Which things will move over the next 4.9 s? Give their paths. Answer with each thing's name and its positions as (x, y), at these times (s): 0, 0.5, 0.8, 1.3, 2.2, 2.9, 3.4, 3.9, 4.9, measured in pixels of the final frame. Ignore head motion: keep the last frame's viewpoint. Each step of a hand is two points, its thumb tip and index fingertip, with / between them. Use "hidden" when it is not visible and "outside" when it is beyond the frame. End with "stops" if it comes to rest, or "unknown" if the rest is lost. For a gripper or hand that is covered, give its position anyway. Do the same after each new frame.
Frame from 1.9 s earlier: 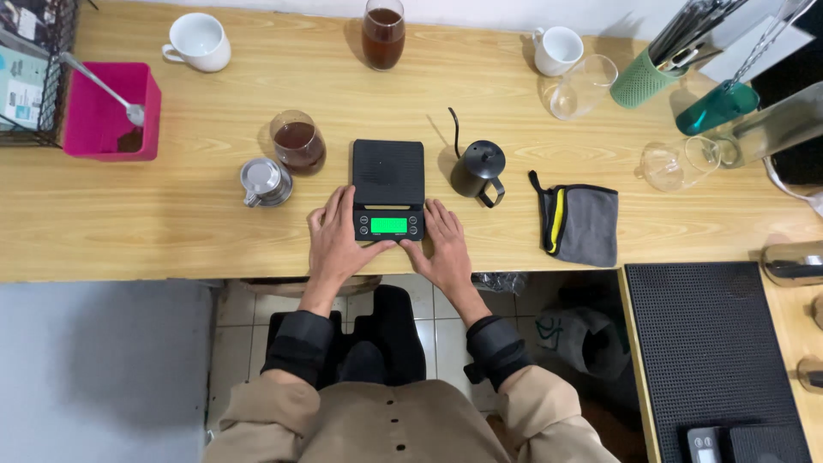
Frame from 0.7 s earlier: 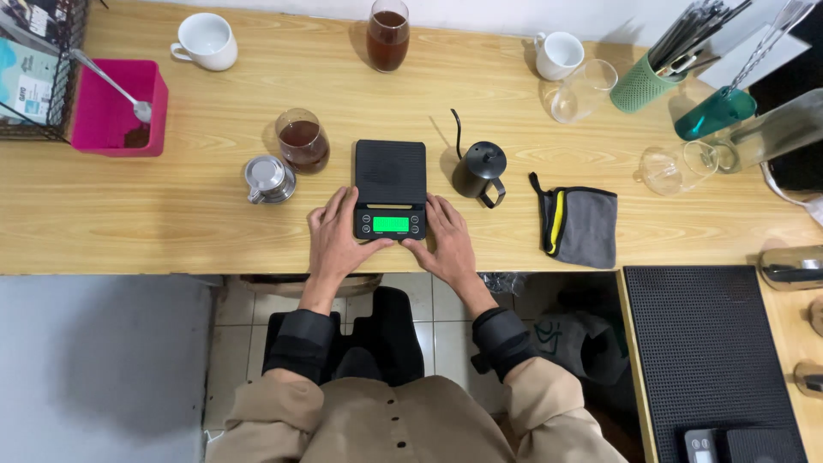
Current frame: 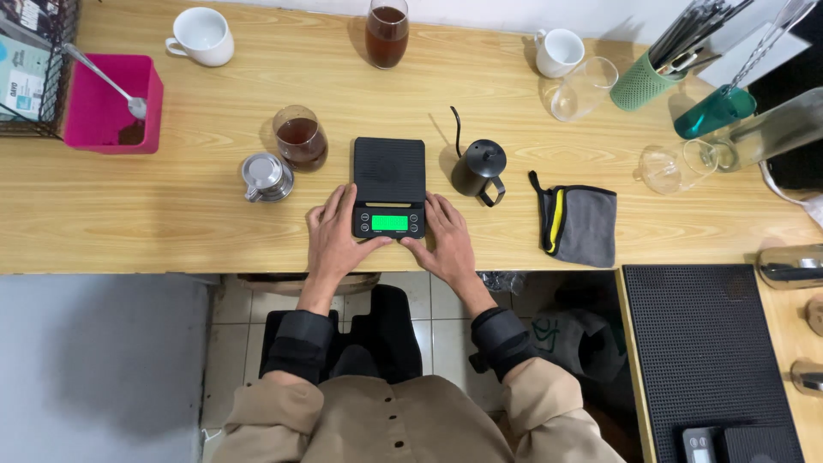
stemless glass of coffee: (300, 136) (300, 136) (300, 136) (300, 136) (306, 131) (305, 129) (305, 128) (335, 121) (398, 140)
left hand: (391, 242)/(350, 188) (390, 241)/(350, 187) (391, 241)/(350, 186) (393, 237)/(345, 182) (332, 142)/(277, 96) (330, 144)/(285, 103) (329, 144)/(282, 102) (364, 143)/(301, 80) (421, 164)/(370, 95)
right hand: (401, 242)/(425, 197) (408, 239)/(417, 216) (408, 238)/(415, 216) (399, 240)/(433, 198) (399, 239)/(433, 198) (410, 238)/(416, 214) (403, 240)/(433, 197) stops

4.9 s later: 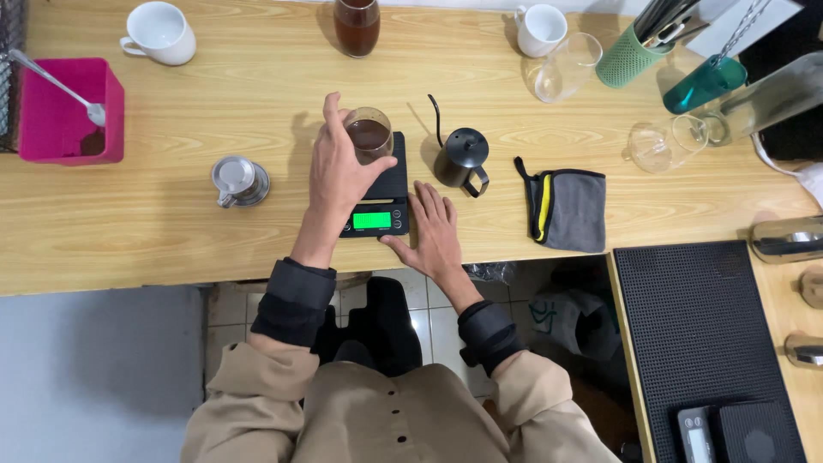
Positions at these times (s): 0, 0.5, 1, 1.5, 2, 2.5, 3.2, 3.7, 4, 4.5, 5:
stemless glass of coffee: (369, 138) (366, 141) (366, 141) (366, 141) (366, 141) (366, 141) (366, 141) (366, 141) (369, 138) (361, 136) (332, 138)
left hand: (395, 161)/(334, 92) (360, 213)/(325, 171) (370, 242)/(326, 180) (370, 244)/(325, 179) (372, 247)/(323, 178) (374, 246)/(322, 178) (373, 248)/(321, 178) (382, 187)/(314, 127) (396, 168)/(335, 103) (387, 159)/(329, 108) (363, 159)/(295, 113)
right hand: (381, 239)/(414, 192) (380, 240)/(411, 194) (382, 238)/(406, 198) (383, 238)/(410, 196) (381, 241)/(411, 195) (379, 242)/(412, 196) (379, 242)/(411, 197) (381, 241)/(408, 197) (384, 242)/(403, 206) (385, 241)/(398, 211) (382, 240)/(394, 211)

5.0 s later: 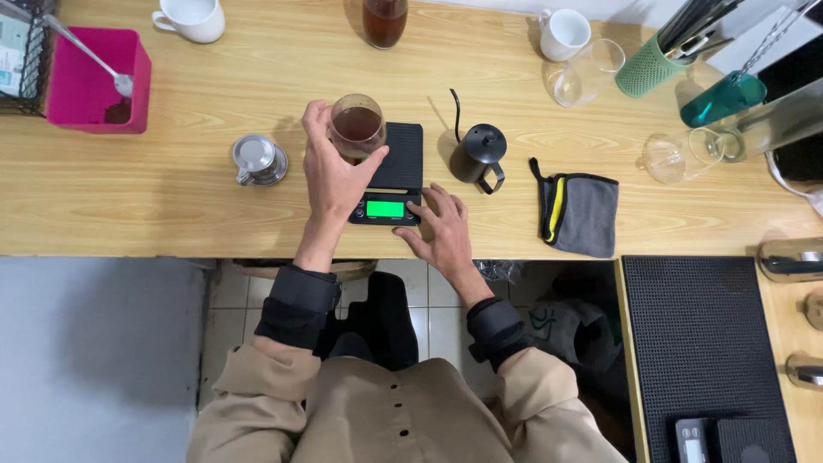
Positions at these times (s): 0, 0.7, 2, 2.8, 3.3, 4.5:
stemless glass of coffee: (356, 127) (341, 138) (330, 78) outside outside outside
left hand: (385, 150)/(323, 99) (371, 159)/(303, 112) (361, 96)/(289, 40) (360, 20)/outside (356, 21)/outside (362, 20)/outside
right hand: (396, 232)/(410, 205) (399, 233)/(406, 213) (402, 130)/(410, 124) (392, 17)/outside (381, 19)/outside (384, 31)/outside

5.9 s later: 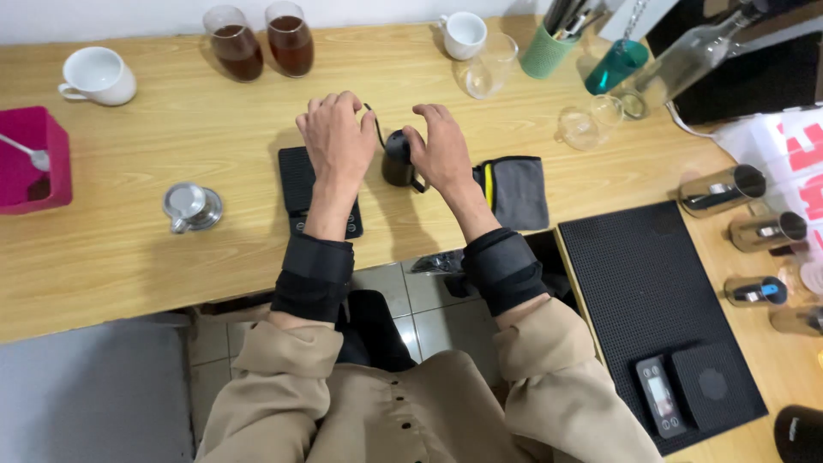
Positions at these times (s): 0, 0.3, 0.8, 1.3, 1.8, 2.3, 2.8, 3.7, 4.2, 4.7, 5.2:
empty clear glass: (490, 66) (490, 66) (490, 66) (490, 66) (490, 66) (500, 75) (512, 74) (392, 97) (332, 141) (323, 158) (321, 160)
left hand: (370, 115)/(357, 110) (425, 134)/(412, 126) (483, 140)/(471, 120) (498, 120)/(485, 104) (487, 116)/(473, 103) (480, 117)/(466, 107) (475, 122)/(462, 109) (349, 148)/(328, 125) (290, 152)/(297, 123) (289, 160)/(295, 139) (290, 169)/(294, 139)
right hand: (407, 129)/(416, 107) (453, 143)/(465, 124) (516, 143)/(532, 124) (512, 105)/(544, 71) (483, 78)/(530, 33) (490, 88)/(517, 48) (502, 82)/(533, 42) (379, 107)/(408, 53) (323, 157)/(340, 105) (313, 181)/(324, 128) (313, 188)/(328, 126)

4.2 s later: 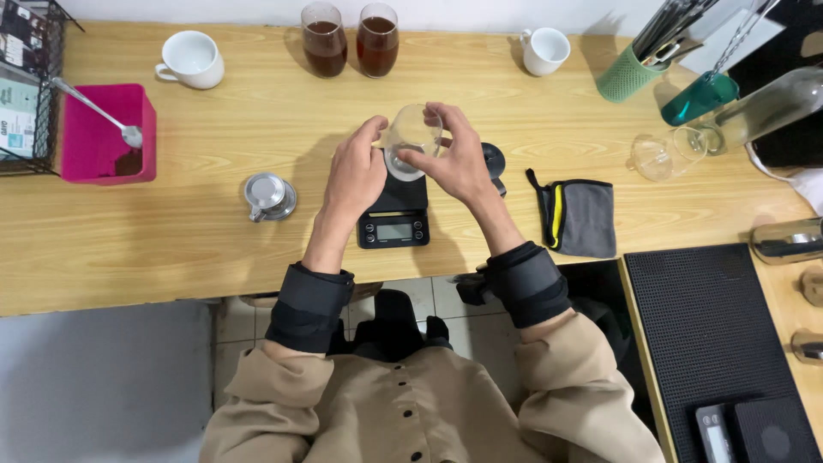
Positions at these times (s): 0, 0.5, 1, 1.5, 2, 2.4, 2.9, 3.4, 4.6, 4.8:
empty clear glass: (413, 140) (399, 156) stops
metal phin coffee filter: (270, 198) (270, 198) (270, 198) (270, 198) (270, 198) (274, 196) (279, 194) (298, 204) (479, 241) (492, 234)
round metal filter lid: (264, 190) (264, 190) (264, 190) (264, 190) (264, 190) (268, 188) (274, 186) (295, 197) (481, 236) (494, 229)
left hand: (372, 147)/(382, 118) (368, 155)/(375, 134) (367, 163)/(374, 134) (367, 172)/(372, 136) (365, 172)/(357, 139) (313, 182)/(282, 149) (291, 201)/(248, 168) (315, 206)/(272, 179) (490, 253)/(471, 212) (502, 248)/(484, 207)
right hand: (403, 156)/(427, 105) (388, 177)/(406, 126) (385, 184)/(409, 124) (387, 191)/(412, 129) (384, 195)/(419, 131) (394, 185)/(427, 148) (425, 184)/(429, 186) (452, 202)/(447, 215) (558, 237)/(575, 219) (554, 246)/(576, 216)

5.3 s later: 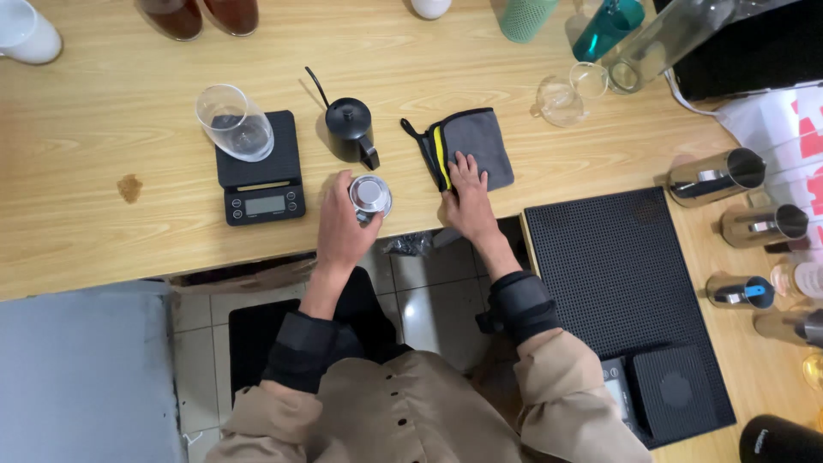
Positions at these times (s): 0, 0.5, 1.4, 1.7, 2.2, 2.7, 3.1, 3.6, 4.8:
round metal filter lid: (370, 193) (369, 195) (377, 200) (379, 197) (356, 186) (328, 187) (327, 189) (337, 190) (337, 190)
gray cloth with yellow stripe: (469, 150) (440, 112) (430, 85) stops
left hand: (381, 214)/(348, 171) (388, 217)/(349, 172) (391, 222)/(344, 172) (391, 211)/(355, 163) (372, 203)/(332, 167) (343, 199)/(306, 163) (341, 201)/(306, 167) (344, 198)/(336, 182) (537, 250)/(541, 223)
right hand: (446, 196)/(450, 162) (410, 144)/(422, 118) (408, 106)/(413, 88) (415, 161)/(411, 148) (380, 233)/(395, 181) (376, 243)/(395, 184) (380, 246)/(398, 187) (396, 236)/(415, 190) (606, 242)/(623, 241)

